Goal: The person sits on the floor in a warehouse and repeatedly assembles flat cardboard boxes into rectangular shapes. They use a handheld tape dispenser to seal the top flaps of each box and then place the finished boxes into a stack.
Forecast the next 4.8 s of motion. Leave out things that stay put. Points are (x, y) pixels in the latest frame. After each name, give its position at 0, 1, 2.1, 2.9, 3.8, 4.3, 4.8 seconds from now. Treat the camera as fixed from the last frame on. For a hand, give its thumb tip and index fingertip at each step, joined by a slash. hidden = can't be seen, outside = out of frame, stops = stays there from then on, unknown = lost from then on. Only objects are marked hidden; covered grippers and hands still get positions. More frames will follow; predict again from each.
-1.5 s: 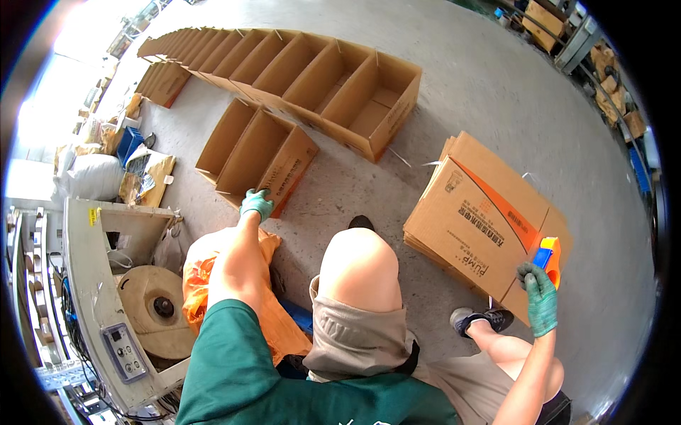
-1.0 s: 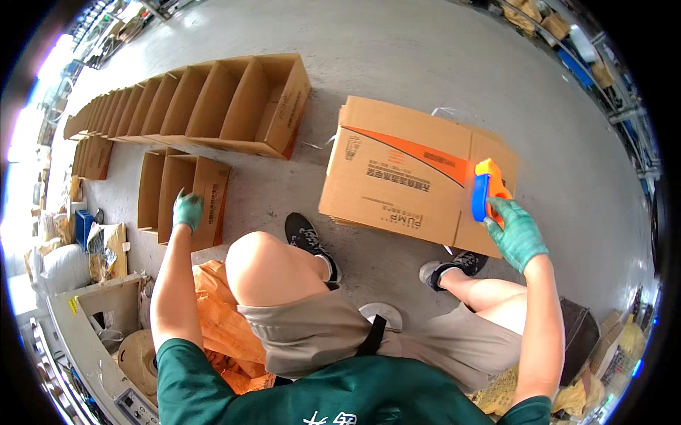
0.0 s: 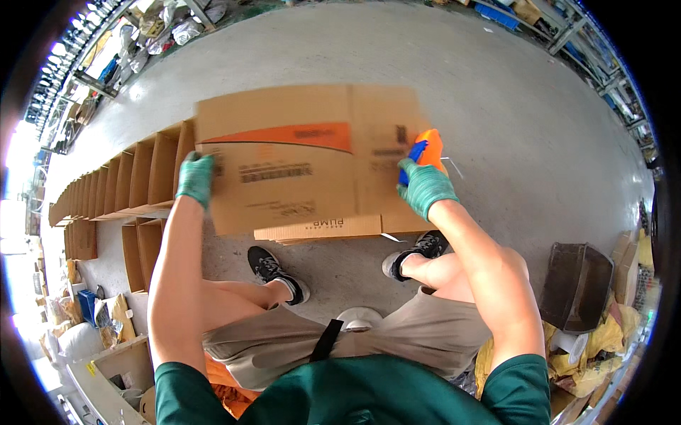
blue and orange tape dispenser: (424, 155) (411, 206) (411, 206) (411, 206) (439, 166) (323, 118) (341, 122)
printed cardboard box: (314, 159) (270, 143) (302, 146) (311, 156) (322, 155) (316, 155) (291, 159)
left hand: (212, 160)/(213, 153) (190, 179)/(188, 166) (243, 156)/(209, 126) (234, 154)/(229, 128) (234, 150)/(231, 127) (235, 156)/(228, 131) (281, 132)/(317, 151)
right hand: (405, 187)/(406, 169) (386, 118)/(364, 93) (385, 81)/(386, 69) (375, 132)/(383, 100) (414, 186)/(414, 177) (357, 88)/(348, 86) (373, 98)/(368, 94)

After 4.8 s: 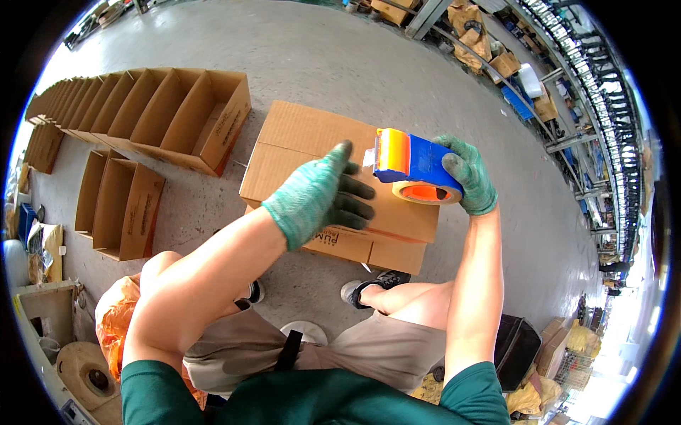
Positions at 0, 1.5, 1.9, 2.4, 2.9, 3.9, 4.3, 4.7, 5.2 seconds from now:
blue and orange tape dispenser: (415, 166) (371, 154) (515, 213) (458, 203) (434, 213) (416, 224) (402, 233) stops
printed cardboard box: (338, 170) (341, 171) (350, 171) (351, 173) (346, 170) (347, 170) (365, 103) (248, 116) (153, 196)
left hand: (346, 142)/(361, 173) (283, 130)/(293, 124) (279, 133)/(292, 125) (288, 140)/(292, 123) (289, 144)/(288, 125) (273, 125)/(273, 141) (198, 60)/(246, 77) (105, 123)/(140, 135) (122, 266)/(129, 260)
right hand: (445, 159)/(430, 148) (387, 146)/(381, 135) (525, 215)/(520, 200) (455, 201)/(450, 187) (403, 221)/(409, 208) (416, 196)/(442, 180) (462, 196)/(485, 169) (398, 195)/(404, 144) (386, 190)/(376, 166)

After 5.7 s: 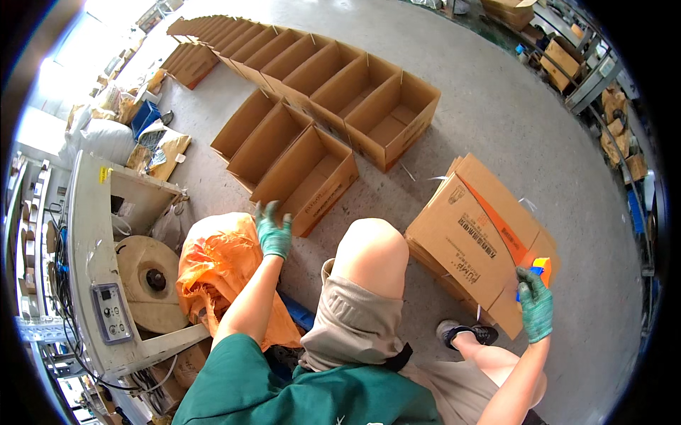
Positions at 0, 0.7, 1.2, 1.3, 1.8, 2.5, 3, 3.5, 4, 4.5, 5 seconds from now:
blue and orange tape dispenser: (536, 276) (533, 268) (535, 277) (536, 280) (534, 278) (542, 292) (558, 320) stops
printed cardboard box: (239, 123) (220, 108) (235, 106) stops
printed cardboard box: (266, 145) (242, 122) (252, 122) stops
printed cardboard box: (305, 178) (276, 146) (321, 155) stops
printed cardboard box: (482, 239) (482, 239) (482, 239) (482, 239) (480, 241) (492, 192) (493, 186) (509, 202) (532, 210) (529, 220) (517, 229)
left hand: (289, 217)/(280, 201) (280, 189)/(276, 179) (296, 159)/(295, 152) (363, 142)/(366, 134) (428, 185)/(427, 179) (420, 122)/(426, 114) (404, 122)/(411, 109) (402, 129)/(408, 114) (473, 206)/(472, 143) (487, 177)/(473, 141) (490, 183)/(483, 141)
right hand: (523, 285)/(522, 273) (512, 284)/(509, 275) (531, 302)/(542, 280) (523, 305)/(533, 282) (513, 293)/(514, 279) (514, 295)/(523, 287) (579, 254)/(600, 235) (568, 261)/(580, 248) (558, 257)/(561, 235) (586, 250)/(584, 241) (560, 256)/(569, 241)

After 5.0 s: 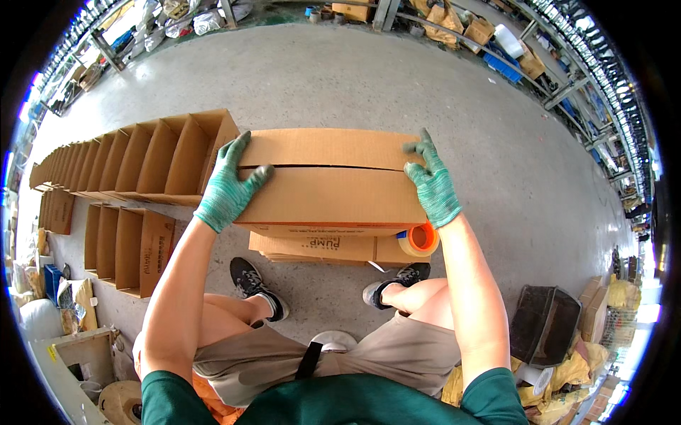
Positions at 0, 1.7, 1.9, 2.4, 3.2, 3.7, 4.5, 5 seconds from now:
blue and orange tape dispenser: (418, 239) (375, 156) (393, 160) (393, 157) (379, 154) (365, 160) (491, 175) (452, 184)
printed cardboard box: (330, 181) (326, 178) (313, 178) (313, 178) (313, 178) (324, 181) (332, 179) (337, 178)
left hand: (268, 166)/(248, 134) (254, 161)/(247, 131) (287, 148)/(299, 150) (323, 135)/(365, 163) (226, 142)/(241, 151) (241, 170)/(250, 178) (253, 155)/(262, 141) (266, 162)/(260, 141)
right hand: (406, 166)/(406, 145) (393, 140)/(388, 136) (412, 156)/(413, 156) (411, 153)/(410, 154) (396, 157)/(407, 154) (376, 159)/(390, 149) (500, 170)/(499, 158) (452, 186)/(448, 171)

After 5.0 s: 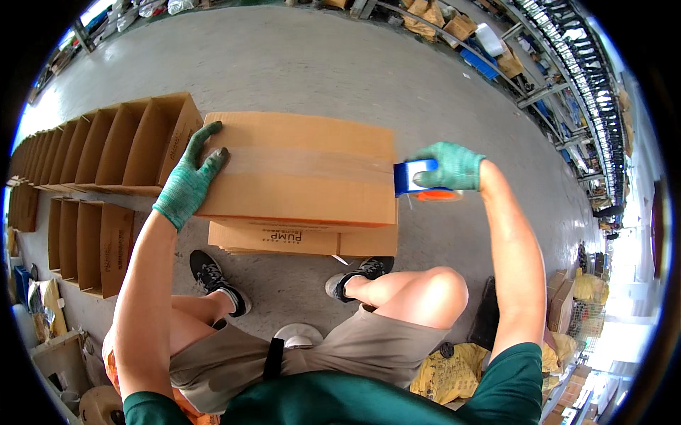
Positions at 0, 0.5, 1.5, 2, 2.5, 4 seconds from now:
blue and orange tape dispenser: (421, 178) (408, 191) (387, 198) (373, 203) (373, 203) (370, 191)
printed cardboard box: (54, 234) (54, 234) (54, 234) (54, 234) (54, 234) (36, 239)
printed cardboard box: (68, 240) (68, 240) (68, 240) (68, 240) (68, 240) (49, 242)
printed cardboard box: (103, 248) (103, 248) (103, 248) (103, 248) hidden (68, 247)
printed cardboard box: (300, 170) (298, 171) (293, 176) (233, 148) (105, 207) (105, 250)
left hand: (225, 152)/(219, 128) (220, 150)/(221, 126) (206, 140)/(219, 155) (94, 117)/(143, 126) (86, 278)/(96, 273) (130, 279)/(122, 270)
right hand: (422, 181)/(418, 165) (381, 188)/(381, 179) (371, 178)/(389, 166) (388, 192)/(390, 137) (341, 170)/(341, 125) (343, 214)/(336, 205)

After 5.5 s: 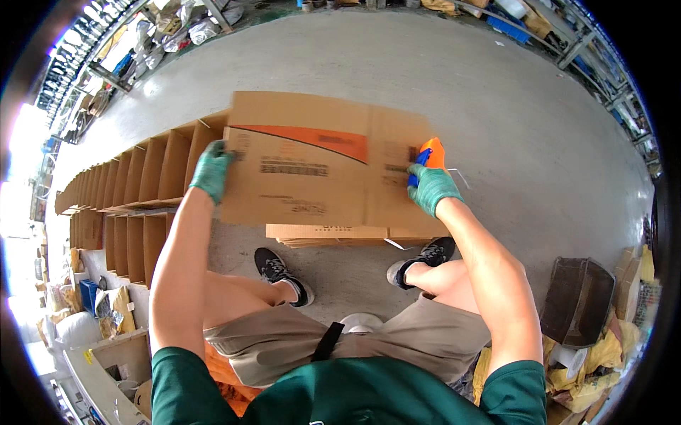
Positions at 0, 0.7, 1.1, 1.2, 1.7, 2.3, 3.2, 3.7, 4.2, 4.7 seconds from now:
blue and orange tape dispenser: (428, 160) (433, 196) (433, 196) (433, 196) (433, 196) (433, 196) (433, 196) (435, 162) (341, 124) (356, 128)
printed cardboard box: (328, 161) (282, 150) (311, 153) (323, 151) (324, 141) (307, 140) (322, 160) (325, 160) (329, 160) (308, 161)
left hand: (238, 154)/(239, 145) (197, 167)/(197, 156) (189, 178)/(194, 170) (205, 177)/(207, 164) (220, 186)/(216, 166) (259, 159)/(234, 128) (251, 155)/(244, 130) (254, 154)/(249, 132) (257, 153)/(251, 131) (286, 135)/(311, 153)
right hand: (416, 189)/(414, 176) (391, 134)/(385, 89) (369, 148)/(359, 120) (372, 148)/(367, 140) (362, 146)/(346, 123) (404, 93)/(413, 77) (415, 137)/(414, 124) (427, 189)/(423, 181) (372, 96)/(362, 91) (386, 109)/(387, 114)

